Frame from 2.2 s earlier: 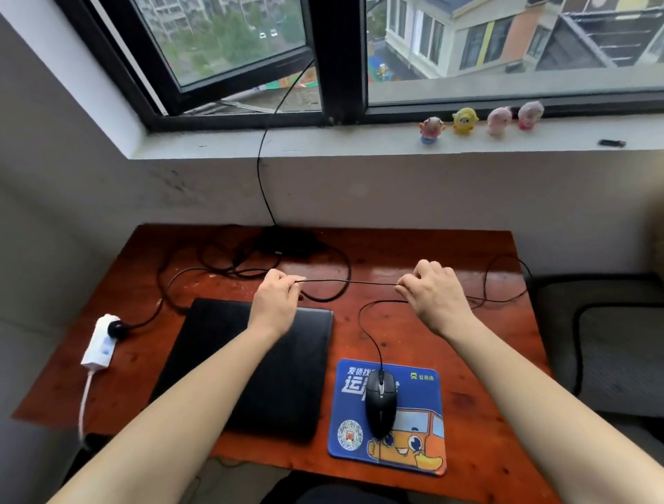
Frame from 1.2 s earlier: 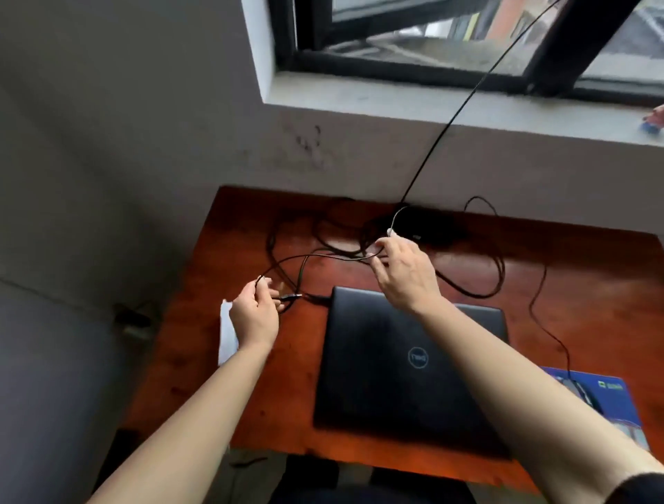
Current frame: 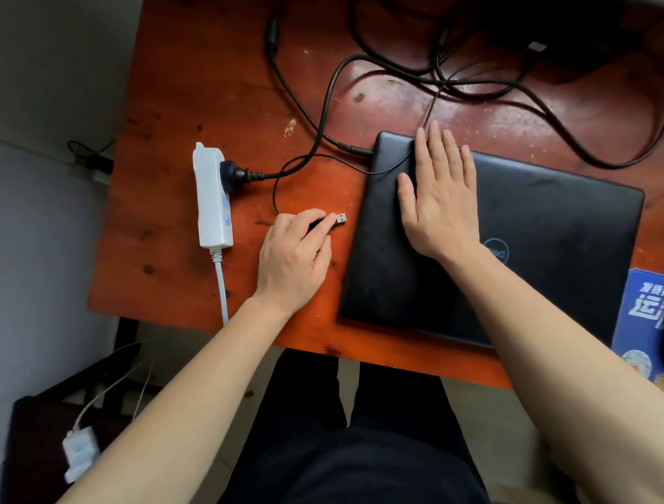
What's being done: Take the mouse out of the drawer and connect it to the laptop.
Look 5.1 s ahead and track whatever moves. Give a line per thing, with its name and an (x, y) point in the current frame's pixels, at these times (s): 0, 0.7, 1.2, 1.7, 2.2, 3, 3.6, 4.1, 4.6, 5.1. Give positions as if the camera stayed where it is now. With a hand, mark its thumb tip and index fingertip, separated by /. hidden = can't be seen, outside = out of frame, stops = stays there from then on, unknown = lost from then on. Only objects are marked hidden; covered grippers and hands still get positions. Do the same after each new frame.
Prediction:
black mouse cable with USB plug: (332, 219) (327, 221) (340, 230) (344, 222) (349, 219) (349, 218) (352, 219) (355, 218) (350, 215) (349, 221)
left hand: (325, 234)/(328, 212) (323, 225)/(315, 211) (330, 228)/(330, 218) (330, 222)/(329, 217) (331, 211)/(334, 211) (338, 215)/(338, 207) (341, 216)/(342, 208) (347, 216)/(348, 206) (340, 215)/(339, 203) (350, 235)/(340, 201)
right hand: (408, 175)/(428, 130) (409, 172)/(435, 129) (413, 176)/(434, 139) (414, 177)/(435, 143) (414, 177)/(437, 146) (413, 176)/(436, 143) (413, 176)/(435, 141) (412, 176)/(434, 141) (412, 176)/(434, 142) (407, 185)/(426, 149)

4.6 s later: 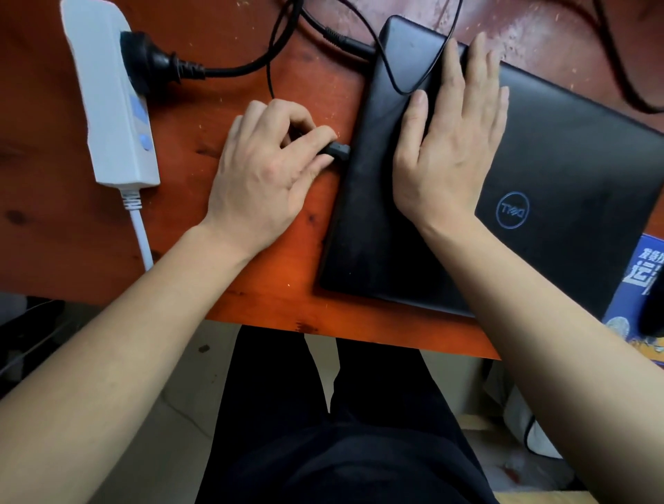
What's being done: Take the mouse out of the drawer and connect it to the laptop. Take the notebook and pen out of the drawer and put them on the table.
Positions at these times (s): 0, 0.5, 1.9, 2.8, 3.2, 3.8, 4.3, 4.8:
left hand: (323, 149)/(322, 131) (339, 179)/(324, 127) unknown
right hand: (429, 97)/(465, 46) (421, 111)/(450, 57) unknown

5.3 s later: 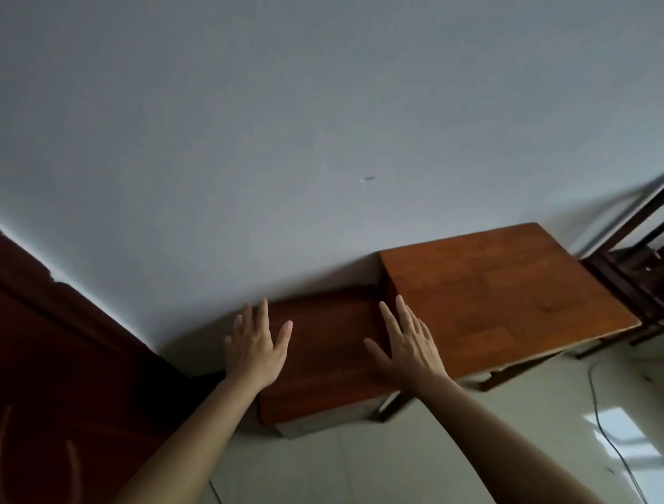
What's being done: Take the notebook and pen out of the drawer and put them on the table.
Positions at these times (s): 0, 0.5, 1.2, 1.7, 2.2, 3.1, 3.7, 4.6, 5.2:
wooden cabinet drawer: (330, 415) (330, 415) (339, 411) (341, 412) (346, 433) (346, 445) stops
gray ring-bound notebook: hidden hidden hidden hidden (333, 420) (333, 420) (333, 420) (335, 427) (351, 453)
pen with black grip: hidden hidden hidden hidden (349, 418) (349, 418) (357, 417) (369, 408) (396, 436)
left hand: (288, 322)/(262, 297) (297, 401)/(260, 398) (288, 428)/(280, 423) (292, 436)/(279, 426) (309, 470)/(296, 462) (312, 465)/(309, 467) (321, 445)/(297, 424) (314, 429)/(288, 431) (315, 455)/(316, 476)
right hand: (367, 338)/(385, 299) (375, 419)/(392, 399) (385, 412)/(396, 385) (384, 414)/(398, 393) (388, 445)/(399, 433) (391, 444)/(419, 422) (357, 428)/(362, 408) (376, 410)/(384, 412) (400, 450)/(401, 455)

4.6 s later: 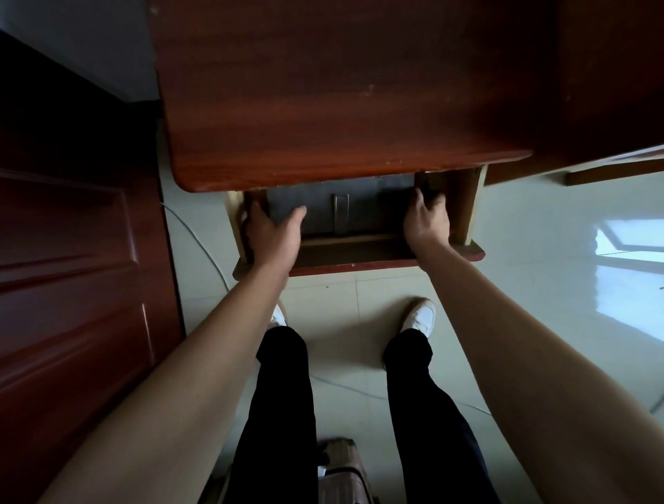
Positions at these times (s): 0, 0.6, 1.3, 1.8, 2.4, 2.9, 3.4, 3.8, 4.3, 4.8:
wooden cabinet drawer: (356, 242) (356, 242) (356, 242) (356, 242) (359, 231) (360, 198) (355, 184) (364, 179) stops
gray ring-bound notebook: (340, 205) (363, 253) (311, 52) (313, 73) (316, 70) (316, 70) (316, 70) (316, 70) (321, 78) (313, 150)
pen with black grip: (419, 185) (473, 250) (488, 12) (448, 103) (438, 76) (438, 76) (438, 76) (438, 76) (452, 71) (458, 127)
left hand: (301, 204)/(257, 199) (291, 252)/(295, 277) (207, 99)/(208, 118) (249, 134)/(210, 121) (289, 250)/(286, 267) (286, 217)/(272, 216) (282, 199)/(281, 193) (305, 123)/(264, 108) (342, 70)/outside (318, 134)/(247, 90)
right hand: (422, 188)/(433, 193) (455, 261)/(449, 265) (472, 65)/(464, 74) (440, 98)/(449, 91) (429, 240)/(479, 251) (441, 223)/(437, 198) (432, 169)/(445, 159) (455, 119)/(521, 31) (460, 105)/(459, 83) (457, 171)/(455, 148)

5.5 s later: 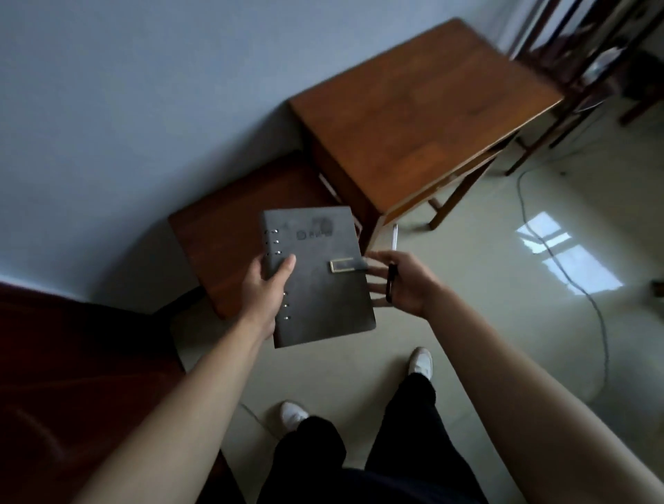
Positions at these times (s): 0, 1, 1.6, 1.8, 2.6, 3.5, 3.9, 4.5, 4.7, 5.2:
gray ring-bound notebook: (319, 274) outside outside outside outside outside outside outside outside outside
pen with black grip: (392, 264) outside outside outside outside outside outside outside outside outside
left hand: (294, 257)/(285, 254) outside outside outside outside outside outside outside outside outside
right hand: (375, 256)/(366, 260) outside outside outside outside outside outside outside outside outside

